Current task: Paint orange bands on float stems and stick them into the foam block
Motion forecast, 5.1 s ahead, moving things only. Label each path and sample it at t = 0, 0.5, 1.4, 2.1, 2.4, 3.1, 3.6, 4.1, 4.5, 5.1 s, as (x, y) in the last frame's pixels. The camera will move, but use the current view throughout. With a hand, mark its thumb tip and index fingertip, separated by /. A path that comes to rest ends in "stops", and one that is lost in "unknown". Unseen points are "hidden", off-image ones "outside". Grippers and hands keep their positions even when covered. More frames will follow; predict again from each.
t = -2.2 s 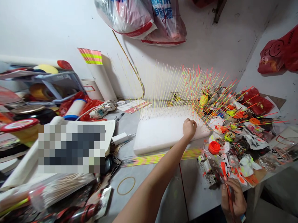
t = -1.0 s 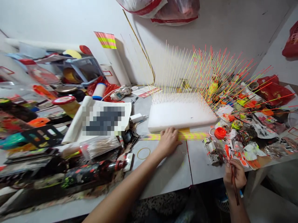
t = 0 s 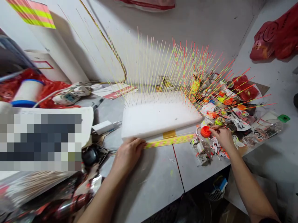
orange-tipped paintbrush: (217, 130) (220, 132) hidden hidden (233, 151) (227, 175) (217, 171) stops
thin banded float stem: hidden hidden (175, 161) (177, 173) (174, 171) (175, 158) stops
left hand: (144, 142)/(145, 145) (146, 142)/(147, 144) (146, 170)/(160, 162) (147, 183)/(156, 180) (141, 182)/(151, 180) (153, 169)/(158, 168) stops
right hand: (210, 127)/(210, 130) (216, 131)/(215, 133) unknown

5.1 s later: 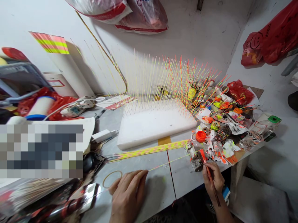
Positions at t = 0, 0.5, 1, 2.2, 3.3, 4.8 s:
orange-tipped paintbrush: (210, 176) (208, 180) (199, 181) (192, 185) (185, 190) (178, 195)
right hand: (206, 168)/(205, 166) (204, 174)/(204, 173) (198, 174)/(196, 173) (191, 178)/(188, 177) (184, 183)/(181, 183) (177, 189)/(173, 188)

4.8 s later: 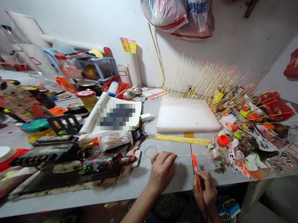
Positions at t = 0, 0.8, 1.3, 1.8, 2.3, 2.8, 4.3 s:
orange-tipped paintbrush: (199, 183) (190, 184) (191, 185) (183, 186) (181, 185) (182, 186) (166, 193)
thin banded float stem: (192, 155) (191, 156) (192, 156) (185, 156) (184, 156) (184, 156) (178, 157)
left hand: (173, 157)/(177, 157) (173, 157)/(177, 158) (171, 158)/(176, 159) (157, 160)/(163, 159) (157, 160)/(163, 160) (157, 160)/(163, 159) (148, 162)/(156, 160)
right hand: (197, 177)/(196, 175) (189, 178)/(187, 175) (190, 182)/(187, 178) (183, 181)/(180, 179) (181, 179)/(178, 176) (181, 182)/(178, 178) (166, 189)/(161, 187)

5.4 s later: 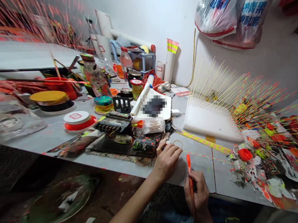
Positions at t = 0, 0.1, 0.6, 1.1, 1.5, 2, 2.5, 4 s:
orange-tipped paintbrush: (191, 182) (189, 183) (183, 179) (183, 179) (187, 189) (240, 200) (253, 190) (240, 172)
thin banded float stem: (204, 156) (203, 156) (202, 156) (202, 156) (203, 156) (266, 87) (246, 112) hidden
left hand: (177, 152)/(182, 152) (177, 152)/(182, 152) (174, 152)/(180, 151) (173, 152)/(180, 151) (173, 150)/(179, 151) (213, 144)/(213, 144) (228, 129)/(228, 130) unknown
right hand: (190, 179)/(188, 175) (188, 180)/(186, 176) (183, 175)/(180, 172) (183, 175)/(180, 171) (186, 191)/(184, 191) (238, 199)/(240, 203) (249, 181)/(250, 180) (239, 165)/(240, 162)

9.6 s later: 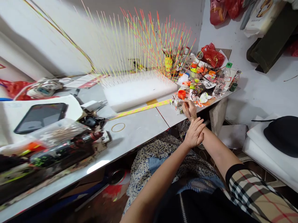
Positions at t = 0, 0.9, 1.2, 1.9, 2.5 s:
orange-tipped paintbrush: (187, 109) (192, 108) (192, 105) (185, 89) (187, 88)
right hand: (184, 103)/(183, 103) (186, 102)/(187, 102) (188, 102)/(188, 102) (179, 89)/(182, 92) (184, 87)/(185, 91)

